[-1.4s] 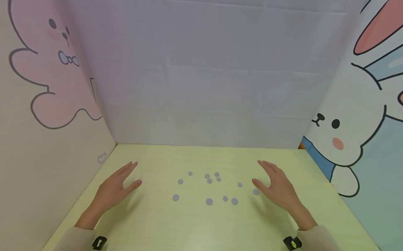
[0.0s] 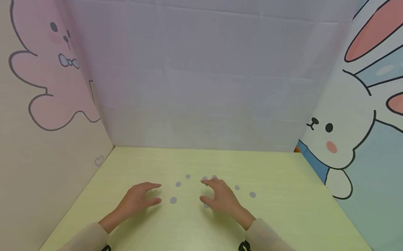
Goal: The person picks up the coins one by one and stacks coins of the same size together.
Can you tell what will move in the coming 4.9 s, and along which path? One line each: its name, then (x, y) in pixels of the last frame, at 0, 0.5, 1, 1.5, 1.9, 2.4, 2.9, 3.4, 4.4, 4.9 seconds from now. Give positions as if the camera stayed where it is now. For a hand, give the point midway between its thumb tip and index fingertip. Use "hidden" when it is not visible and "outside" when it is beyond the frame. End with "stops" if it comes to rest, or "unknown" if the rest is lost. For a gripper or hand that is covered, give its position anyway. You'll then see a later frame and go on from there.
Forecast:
large silver coin: (173, 200) (173, 200) (173, 200) (173, 200) (173, 200) (173, 200) (172, 200) (169, 199) (164, 198) (159, 197)
left hand: (159, 193) (164, 197) (166, 199) (168, 201) (168, 201) (169, 201) (169, 201) (166, 199) (162, 198) (158, 197)
right hand: (200, 190) (189, 196) (181, 199) (178, 201) (176, 200) (175, 201) (173, 200) (170, 199) (165, 198) (161, 197)

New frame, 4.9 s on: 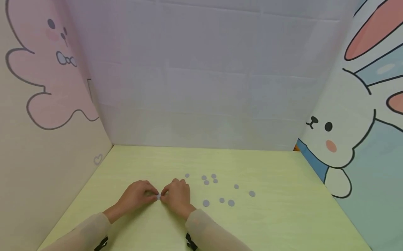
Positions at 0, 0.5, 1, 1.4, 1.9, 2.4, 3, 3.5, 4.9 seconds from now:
large silver coin: (206, 204) (206, 204) (206, 204) (206, 204) (206, 204) (206, 204) (206, 204) (206, 204) (198, 200)
right hand: (160, 197) (159, 197) (165, 194) (187, 190) (205, 198) (207, 204) (205, 204) (205, 204) (197, 201)

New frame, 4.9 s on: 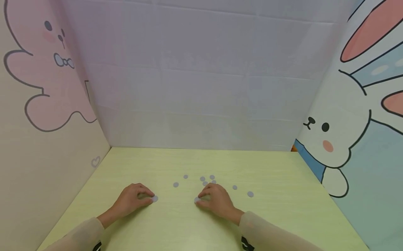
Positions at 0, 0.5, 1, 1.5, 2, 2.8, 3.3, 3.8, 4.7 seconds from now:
large silver coin: (197, 200) (191, 198) (179, 198) (168, 197) (160, 197) (154, 198) stops
right hand: (196, 201) (190, 198) (178, 198) (168, 197) (160, 197) (154, 199) stops

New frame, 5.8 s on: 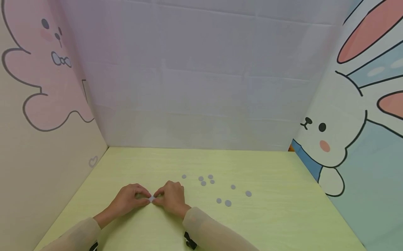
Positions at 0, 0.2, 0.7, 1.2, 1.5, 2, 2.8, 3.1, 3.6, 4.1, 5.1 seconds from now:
medium silver coin: hidden hidden hidden (174, 185) (174, 185) (174, 185) (174, 185) (175, 187) (178, 191) (176, 199) (171, 200)
right hand: (152, 200) (152, 200) (157, 197) (174, 185) (176, 185) (174, 186) (173, 186) (174, 187) (177, 192) (175, 199) (170, 200)

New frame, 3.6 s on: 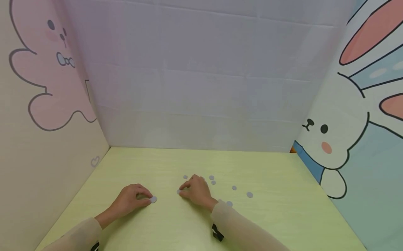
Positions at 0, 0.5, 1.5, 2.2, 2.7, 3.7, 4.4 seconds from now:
medium silver coin: (179, 191) (177, 199) (173, 200) stops
right hand: (178, 192) (176, 199) stops

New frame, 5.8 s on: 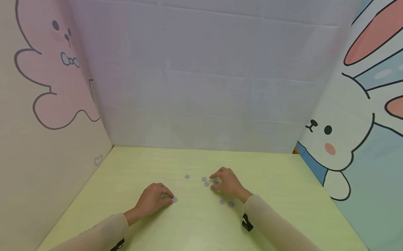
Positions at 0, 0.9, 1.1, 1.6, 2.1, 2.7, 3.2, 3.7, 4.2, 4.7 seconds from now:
medium silver coin: (207, 184) (206, 186) (206, 185) (206, 187) (205, 189) (195, 195) (183, 198) (177, 199) stops
right hand: (209, 183) (205, 187) (205, 186) (205, 188) (204, 190) (194, 196) (182, 198) (177, 200) stops

